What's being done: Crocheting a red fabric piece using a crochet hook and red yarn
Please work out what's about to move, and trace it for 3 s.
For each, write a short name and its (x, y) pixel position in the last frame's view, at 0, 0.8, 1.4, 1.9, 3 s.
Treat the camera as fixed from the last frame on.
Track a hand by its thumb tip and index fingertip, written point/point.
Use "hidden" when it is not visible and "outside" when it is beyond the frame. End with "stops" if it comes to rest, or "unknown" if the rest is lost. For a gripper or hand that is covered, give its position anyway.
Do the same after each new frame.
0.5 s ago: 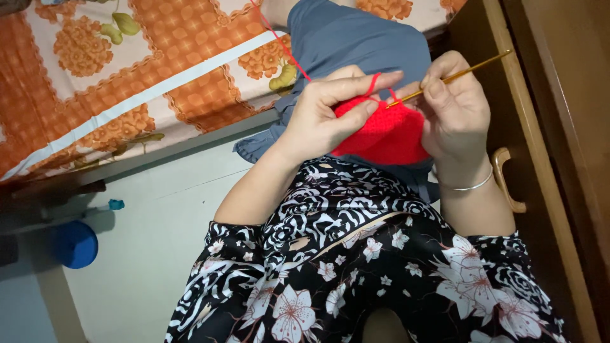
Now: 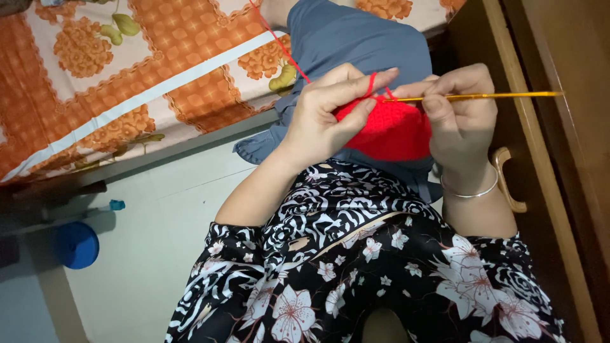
gold crochet hook: (474, 96) (451, 75) (453, 77) (461, 81) (466, 80)
left hand: (371, 104)/(391, 76) (368, 105)/(383, 67) stops
right hand: (425, 97)/(439, 88) (433, 76)/(434, 70) (432, 78)/(435, 75) (427, 87)/(438, 81) (430, 84)/(437, 85)

